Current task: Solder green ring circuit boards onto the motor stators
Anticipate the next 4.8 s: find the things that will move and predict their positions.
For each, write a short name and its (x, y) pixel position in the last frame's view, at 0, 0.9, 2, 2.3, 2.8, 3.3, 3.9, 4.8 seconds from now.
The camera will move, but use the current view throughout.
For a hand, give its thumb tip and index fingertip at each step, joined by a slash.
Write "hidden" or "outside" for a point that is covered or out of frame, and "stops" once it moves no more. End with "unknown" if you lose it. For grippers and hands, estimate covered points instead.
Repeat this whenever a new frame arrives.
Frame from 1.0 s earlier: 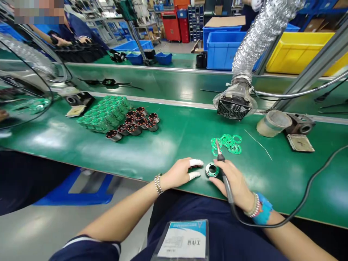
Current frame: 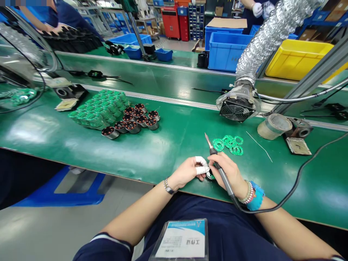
soldering iron: (221, 172) (253, 184) (228, 174) (229, 175) (232, 179) (220, 177) (255, 187) (230, 176)
left hand: (213, 170)/(208, 170) (209, 167)/(206, 170) (209, 166)/(207, 169) (204, 179)/(208, 177) (211, 173)/(210, 173) (212, 172)/(208, 174) (210, 173)/(207, 174) (211, 177)/(209, 175)
right hand: (213, 166)/(207, 160) (232, 179)/(226, 174) (217, 176)/(212, 164) (216, 176)/(213, 165) (218, 175)/(215, 166) (214, 171)/(209, 165) (234, 181)/(227, 178) (219, 178)/(215, 167)

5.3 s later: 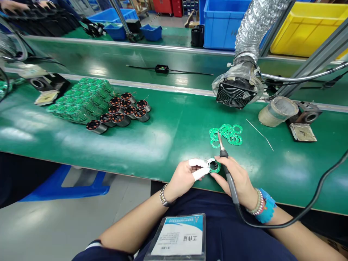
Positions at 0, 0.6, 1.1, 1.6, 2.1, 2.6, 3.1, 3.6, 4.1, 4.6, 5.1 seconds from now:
soldering iron: (229, 176) (225, 178) (257, 192) (258, 193) (300, 139) (231, 173) (229, 175) stops
left hand: (209, 171)/(208, 171) (209, 168)/(207, 170) (208, 169)/(206, 171) (207, 169)/(206, 171) (208, 170)/(205, 172) (208, 169)/(205, 171) (205, 172)/(204, 174) (199, 171)/(203, 172) (199, 172)/(203, 168) (207, 166)/(203, 173) (212, 166)/(206, 168)
right hand: (216, 174)/(215, 161) (216, 169)/(210, 166) (235, 183)/(226, 177) (237, 185)/(228, 179) (287, 130)/(289, 120) (214, 175)/(216, 161) (213, 173)/(214, 162) stops

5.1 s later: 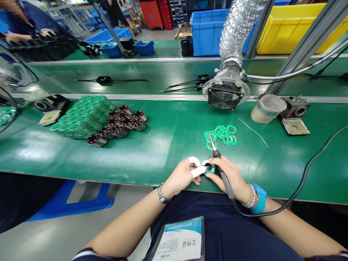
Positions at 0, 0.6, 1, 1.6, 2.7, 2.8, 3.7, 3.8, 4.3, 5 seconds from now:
soldering iron: (223, 174) (221, 175) (220, 175) (220, 175) (224, 177) (224, 178) (223, 177) (223, 177) (223, 177) (244, 164)
left hand: (208, 168)/(202, 170) (201, 169)/(199, 173) (192, 172)/(195, 170) (198, 169)/(198, 169) (204, 172)/(201, 175) (202, 172)/(200, 175) (201, 171)/(200, 170) (201, 171)/(200, 169) (206, 169)/(201, 169) (213, 184)/(210, 162)
right hand: (209, 175)/(208, 164) (208, 175)/(205, 165) (207, 176)/(204, 166) (206, 176)/(204, 166) (210, 177)/(208, 165) (209, 177)/(207, 166) (209, 177)/(206, 166) (209, 177)/(206, 166) (209, 176)/(207, 166) (227, 162)/(229, 151)

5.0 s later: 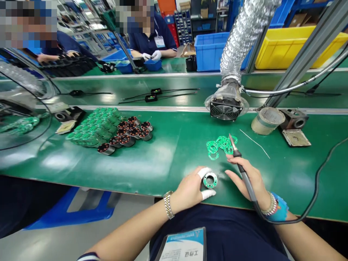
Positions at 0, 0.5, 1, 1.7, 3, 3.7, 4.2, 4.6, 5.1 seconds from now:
soldering iron: (244, 175) (261, 158) (248, 157) (236, 179) (224, 195) (230, 192) (224, 191) (233, 191) (252, 192)
motor stator with green ring board: (209, 181) (192, 92) (198, 90) (162, 109) stops
copper-wound motor stator: (145, 135) (145, 135) (145, 135) (146, 136) (199, 182) (200, 184) (201, 190) (196, 183) (198, 183)
green ring circuit board: hidden hidden hidden (230, 171) (217, 181) (213, 180) (210, 181) (214, 179) (216, 179)
left hand: (215, 195)/(212, 172) (195, 108)/(189, 103) (193, 107)/(185, 97) (149, 139)/(145, 132) (204, 194)/(199, 175) (207, 194)/(201, 177) (202, 193)/(208, 181) (200, 188)/(202, 174) (202, 190)/(204, 176)
right hand: (228, 172)/(230, 161) (246, 155)/(250, 146) (237, 156)/(240, 142) (227, 178)/(225, 167) (213, 186)/(208, 184) (218, 187)/(213, 181) (217, 186)/(211, 182) (222, 185)/(216, 180) (234, 189)/(228, 185)

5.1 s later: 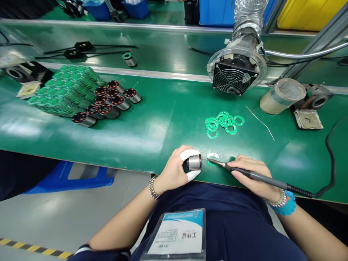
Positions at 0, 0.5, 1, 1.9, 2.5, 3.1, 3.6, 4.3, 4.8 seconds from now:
soldering iron: (254, 175) (253, 176) (255, 177) (318, 132) (252, 167) (250, 163) (247, 157) (218, 158) (240, 166)
copper-wound motor stator: (194, 162) (194, 163) (194, 162) (193, 162) (206, 160) (206, 159) (205, 159) (201, 160) (207, 160)
green ring circuit board: (213, 159) (213, 159) (213, 159) (213, 159) (221, 156) (227, 155) (224, 154) (208, 157) (205, 156)
left hand: (198, 170)/(201, 155) (198, 169)/(201, 155) (197, 169)/(200, 155) (199, 167)/(201, 154) (207, 173)/(208, 152) (210, 169)/(207, 148) (212, 168)/(208, 151) (208, 165)/(202, 153) (209, 171)/(207, 140)
right hand: (234, 171)/(227, 167) (233, 172)/(226, 167) (234, 172)/(227, 168) (295, 122)/(299, 110) (235, 162)/(232, 154) (230, 159)/(232, 145) (224, 164)/(230, 143) (199, 170)/(200, 151) (225, 159)/(222, 150)

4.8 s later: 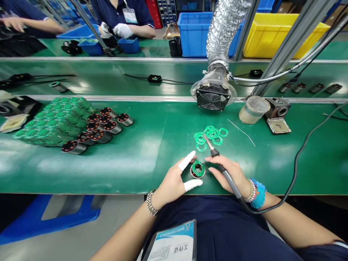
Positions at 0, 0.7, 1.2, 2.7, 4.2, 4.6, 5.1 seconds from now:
soldering iron: (225, 173) (219, 165) (218, 163) (215, 175) (207, 171) (215, 170) (234, 179)
left hand: (200, 182)/(195, 153) (201, 181)/(198, 162) (200, 181)/(197, 163) (197, 187)/(194, 160) (195, 171)/(193, 170) (194, 170)/(191, 170) (193, 169)/(191, 168)
right hand: (212, 169)/(208, 161) (206, 165)/(204, 155) (205, 163)/(203, 153) (201, 176)/(198, 164) (197, 169)/(190, 161) (202, 169)/(197, 162) (217, 177)/(208, 173)

